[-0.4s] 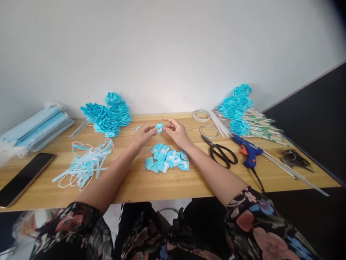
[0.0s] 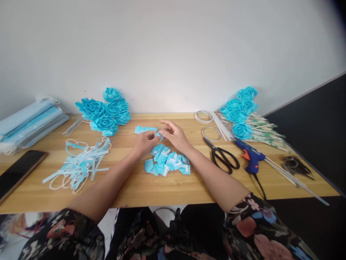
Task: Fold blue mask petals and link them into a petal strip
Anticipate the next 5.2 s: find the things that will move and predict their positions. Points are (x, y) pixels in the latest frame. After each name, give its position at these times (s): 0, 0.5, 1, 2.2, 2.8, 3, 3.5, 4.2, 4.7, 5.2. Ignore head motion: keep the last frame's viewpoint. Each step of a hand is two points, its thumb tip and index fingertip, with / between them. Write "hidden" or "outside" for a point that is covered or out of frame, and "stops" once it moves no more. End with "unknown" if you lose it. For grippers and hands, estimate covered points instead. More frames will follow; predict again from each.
left hand: (162, 136)/(156, 140) (158, 133)/(154, 137) (155, 132)/(152, 137) (159, 133)/(156, 137) (158, 132)/(154, 138) (158, 134)/(154, 138) (156, 132)/(153, 136) (156, 133)/(157, 131) (157, 133)/(157, 132) (156, 134)/(156, 136)
right hand: (160, 131)/(159, 122) (162, 131)/(159, 123) (163, 129)/(161, 128) (161, 131)/(158, 133) (161, 132)/(161, 134) (160, 133)/(160, 135) stops

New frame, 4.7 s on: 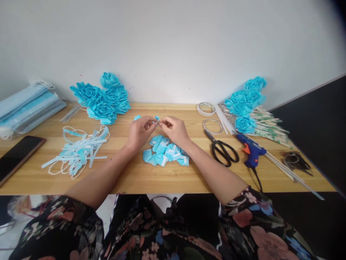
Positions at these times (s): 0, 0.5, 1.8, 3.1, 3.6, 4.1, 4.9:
folded blue mask petal: (157, 120) (156, 120) (156, 121) (166, 113) (159, 117) stops
left hand: (156, 123)/(157, 122) (156, 124)/(156, 126) (154, 122)/(153, 125) (80, 131)/(77, 135) (138, 120)/(138, 114) (158, 118)/(154, 122) (156, 118)/(153, 121)
right hand: (159, 124)/(158, 125) (160, 124)/(158, 126) (160, 124)/(158, 125) (170, 116)/(170, 117) (164, 120)/(165, 121) (166, 117)/(162, 121) (163, 121)/(163, 125)

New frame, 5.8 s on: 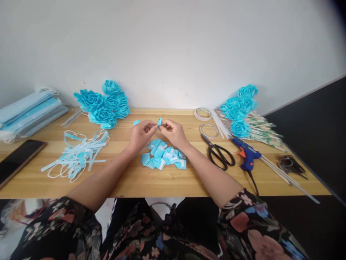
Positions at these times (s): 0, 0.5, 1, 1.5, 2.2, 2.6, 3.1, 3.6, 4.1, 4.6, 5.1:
left hand: (157, 126)/(157, 127) (155, 126)/(156, 128) (156, 126)/(156, 128) (149, 121)/(148, 125) (83, 138)/(77, 146) (125, 129)/(127, 125) (156, 129)/(152, 133) (150, 124)/(151, 123) (146, 128)/(151, 128) unknown
right hand: (160, 127)/(159, 129) (159, 128)/(160, 129) (160, 128)/(160, 129) (161, 126)/(161, 128) (163, 125)/(164, 127) (160, 128)/(161, 129) (161, 127)/(159, 129) (167, 119)/(167, 122) (168, 121)/(168, 123) (166, 124)/(165, 126) (160, 125)/(160, 127)

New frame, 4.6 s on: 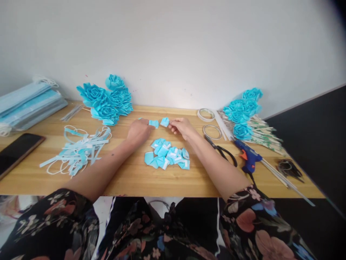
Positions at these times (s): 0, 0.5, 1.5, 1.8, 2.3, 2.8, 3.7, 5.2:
folded blue mask petal: (165, 122) (159, 124) (159, 125) (159, 125) (158, 125) (158, 127) hidden hidden
right hand: (170, 123)/(169, 126) (164, 124)/(164, 126) (163, 126)/(163, 127) (163, 126)/(163, 127) (163, 125)/(163, 128) (164, 122)/(155, 124) (166, 123)/(156, 124) (165, 126)/(155, 128)

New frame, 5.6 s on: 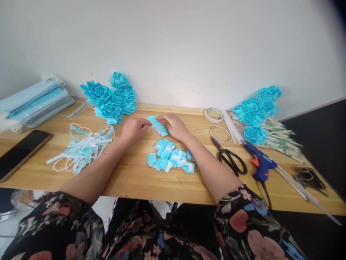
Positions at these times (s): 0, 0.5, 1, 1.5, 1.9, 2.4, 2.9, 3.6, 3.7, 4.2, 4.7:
left hand: (144, 125)/(151, 124) (147, 127)/(152, 126) (142, 123)/(148, 121) (144, 125)/(149, 124) (141, 121)/(146, 119) (143, 124)/(148, 122) (143, 124)/(149, 122) (141, 121)/(147, 117) (142, 122)/(148, 118) stops
right hand: (170, 125)/(157, 121) (167, 125)/(157, 123) (166, 122)/(155, 119) (162, 123)/(152, 122) (168, 120)/(157, 116) (161, 120)/(156, 115) (161, 115)/(158, 109) (161, 118)/(151, 116) (161, 119)/(151, 118) (166, 120)/(156, 118) (165, 119)/(154, 116)

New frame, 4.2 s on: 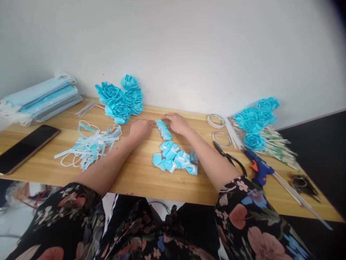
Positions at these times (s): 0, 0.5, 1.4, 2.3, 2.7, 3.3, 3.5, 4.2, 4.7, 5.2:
strip of linked blue petals: (164, 130) (164, 130) (164, 130) (163, 124) (163, 124) (163, 123) (163, 123) (161, 122) stops
left hand: (150, 124)/(154, 122) (150, 124)/(155, 122) (151, 123)/(152, 122) (156, 127)/(160, 124) (159, 131)/(163, 129) (160, 132)/(163, 130) (160, 132)/(163, 130) (165, 133)/(166, 131) (163, 134)/(166, 133) (161, 135)/(166, 130)
right hand: (171, 123)/(161, 120) (170, 122)/(159, 119) (176, 132)/(173, 120) (181, 126)/(170, 120) (182, 131)/(170, 127) (184, 129)/(171, 129) (180, 132)/(169, 134) unknown

